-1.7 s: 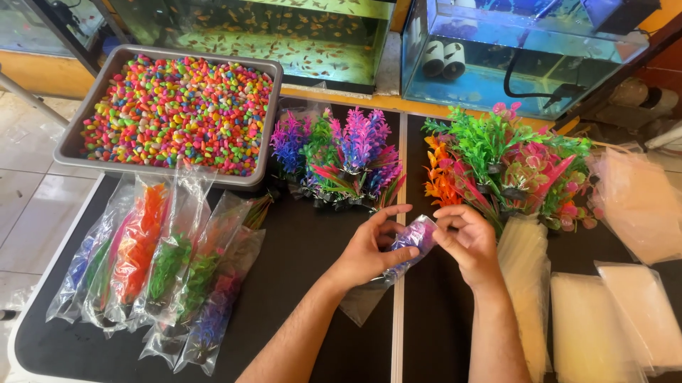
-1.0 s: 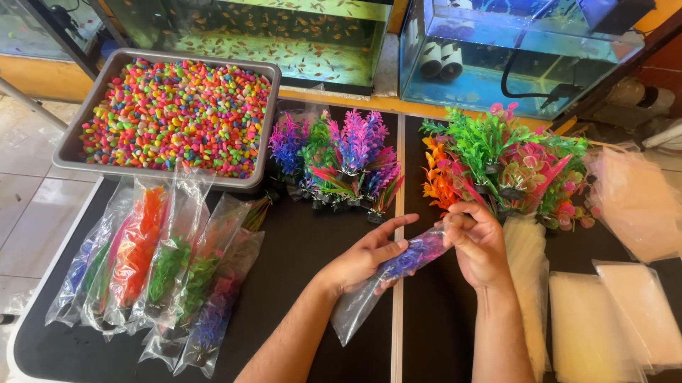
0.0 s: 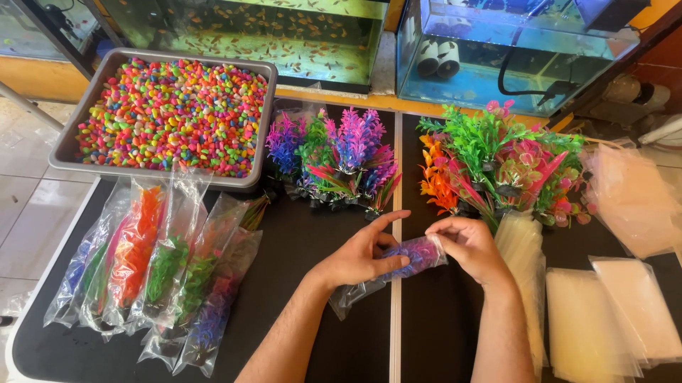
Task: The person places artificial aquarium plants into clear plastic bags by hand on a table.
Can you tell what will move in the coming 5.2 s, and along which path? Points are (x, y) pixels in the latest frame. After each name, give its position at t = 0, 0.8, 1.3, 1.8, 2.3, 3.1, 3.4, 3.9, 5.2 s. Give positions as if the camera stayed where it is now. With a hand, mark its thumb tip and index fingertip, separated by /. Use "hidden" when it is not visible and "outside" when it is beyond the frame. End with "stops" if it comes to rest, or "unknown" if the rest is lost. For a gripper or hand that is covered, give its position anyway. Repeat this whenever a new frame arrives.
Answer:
clear plastic bag with blue-purple plant: (397, 264) (397, 264) (398, 266) (392, 274) (389, 275) (399, 269) (397, 275) (418, 261) (460, 240)
left hand: (406, 263)/(409, 214) (403, 266)/(409, 214) (414, 268)/(414, 255) (419, 275)/(420, 266) (414, 274)/(414, 236) (425, 253)/(423, 256) (420, 245)/(416, 258) (428, 260)/(428, 266) (420, 265)/(409, 262)
right hand: (431, 240)/(427, 231) (434, 240)/(430, 225) (426, 255)/(419, 252) (412, 268)/(416, 262) (422, 251)/(422, 241) (441, 213)/(432, 224) (438, 216)/(429, 236) (469, 203)/(460, 205) (539, 204)/(530, 207)

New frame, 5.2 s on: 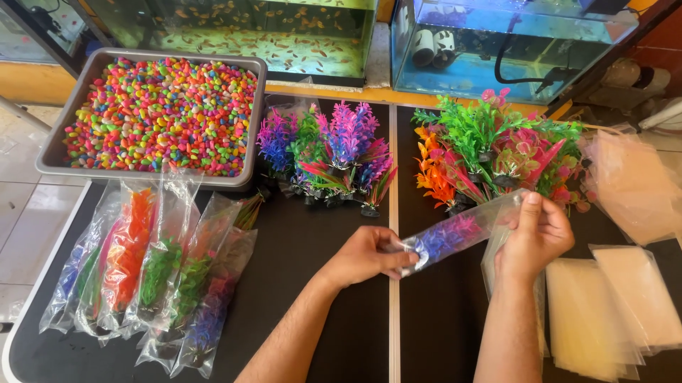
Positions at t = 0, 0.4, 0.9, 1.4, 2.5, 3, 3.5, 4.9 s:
clear plastic bag with blue-purple plant: (456, 234) (434, 212) (416, 213) (405, 203) (411, 216) (423, 205) (445, 253) (133, 241)
left hand: (416, 260)/(405, 257) (384, 213)/(381, 210) (385, 214)/(368, 183) (358, 195)/(349, 178) (369, 205)/(360, 182) (391, 227)/(381, 190) (409, 257)/(419, 226) (113, 232)/(108, 225)
right hand: (535, 194)/(526, 198) (519, 194)/(513, 202) (472, 201)/(480, 205) (514, 203)/(490, 201) (478, 213)/(475, 201) (486, 194)/(473, 184) (473, 218)/(478, 222) (427, 318)/(420, 326)

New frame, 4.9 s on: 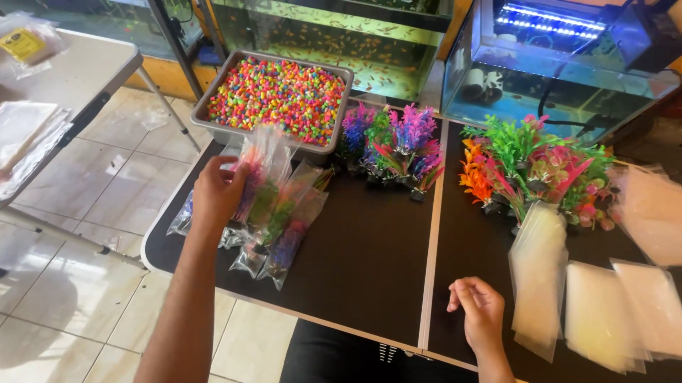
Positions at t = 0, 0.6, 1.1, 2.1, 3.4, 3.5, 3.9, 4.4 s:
long clear plastic bag: hidden hidden (537, 279) (415, 271) (409, 255) stops
orange artificial plant: (474, 173) (474, 173) (474, 173) (474, 173) (474, 173) (473, 176) (469, 176) (510, 166)
left hand: (246, 165)/(237, 163) (357, 240)/(360, 234) (403, 272)/(406, 265) (444, 219)/(446, 228) (430, 198)/(430, 202) stops
right hand: (458, 282)/(451, 290) (449, 282)/(444, 290) (535, 342)/(550, 363) (447, 307)/(442, 299) (475, 217)/(490, 210) (476, 215)/(493, 205) (477, 211)/(489, 211) (473, 210)/(482, 196)

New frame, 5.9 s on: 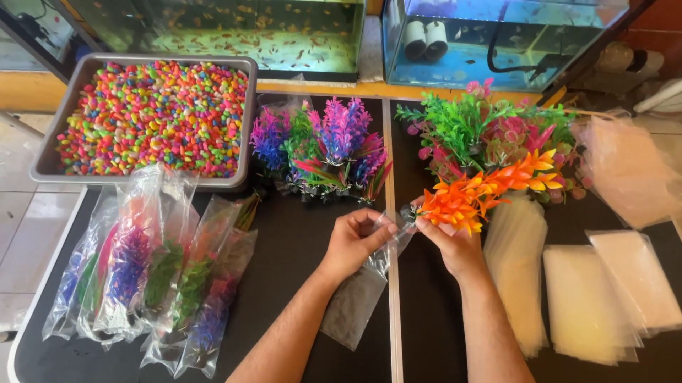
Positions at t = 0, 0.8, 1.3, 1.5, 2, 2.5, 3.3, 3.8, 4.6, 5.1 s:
orange artificial plant: (477, 195) (461, 176) (448, 171) (443, 171) (434, 175) (421, 177) (447, 173) (431, 182) (422, 186) (425, 184)
right hand: (416, 223)/(429, 199) (407, 228)/(419, 200) (429, 214)/(437, 201) (428, 215)/(437, 201) (423, 218)/(431, 205) (420, 223)/(424, 206) (422, 223)/(436, 199) (418, 233)/(425, 210) (411, 226)/(417, 217) (417, 225)/(422, 217)

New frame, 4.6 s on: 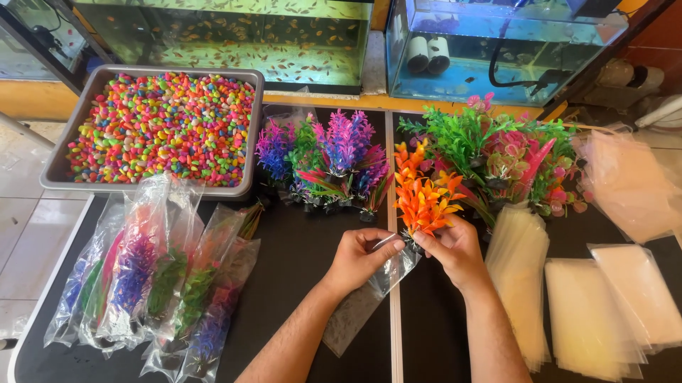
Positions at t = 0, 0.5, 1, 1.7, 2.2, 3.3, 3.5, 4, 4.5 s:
long clear plastic bag: (368, 293) (369, 293) (368, 293) (365, 301) (364, 305) (359, 317) (357, 317) (361, 301) (365, 301)
orange artificial plant: (424, 196) (427, 194) (424, 196) (447, 203) (445, 208) (420, 231) (437, 233) (440, 222) (405, 209)
left hand: (407, 242)/(403, 240) (399, 235)/(396, 241) (406, 240)/(405, 239) (414, 260)/(410, 251) (408, 257)/(409, 227) (413, 284)/(392, 197) (409, 278)/(388, 199) (408, 267)/(384, 196) (409, 252)/(375, 187)
right hand: (413, 236)/(419, 226) (419, 235)/(424, 227) (409, 236)/(416, 228) (422, 229)/(430, 231) (420, 225)/(429, 225) (460, 271)/(422, 197) (437, 256)/(426, 202) (431, 239)/(428, 219) (413, 233)/(410, 203)

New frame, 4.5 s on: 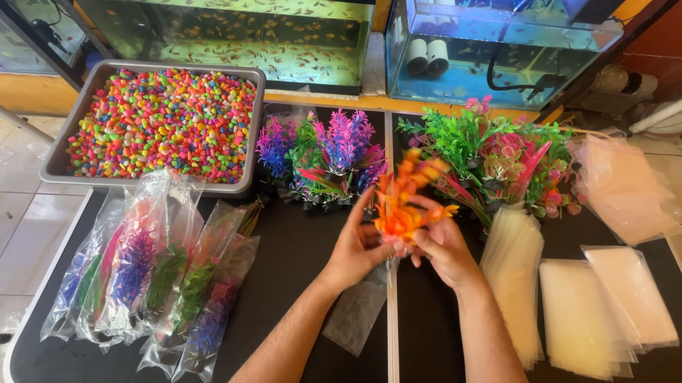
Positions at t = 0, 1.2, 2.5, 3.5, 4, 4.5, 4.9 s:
long clear plastic bag: (363, 299) (370, 293) (382, 302) (384, 298) (372, 290) (364, 302) (359, 305)
orange artificial plant: (404, 209) (386, 204) (392, 218) (407, 213) (409, 217) (411, 221) (411, 228)
left hand: (407, 251)/(375, 187) (383, 226)/(378, 224) (380, 223)/(380, 226) (400, 247)/(387, 203) (403, 259)/(385, 200) (406, 247)/(404, 245) (409, 256)/(408, 255)
right hand: (411, 233)/(408, 203) (404, 236)/(405, 226) (405, 237)/(409, 233) (410, 236)/(426, 229) (433, 217)/(429, 202) (407, 231)/(421, 224) (403, 238)/(403, 201)

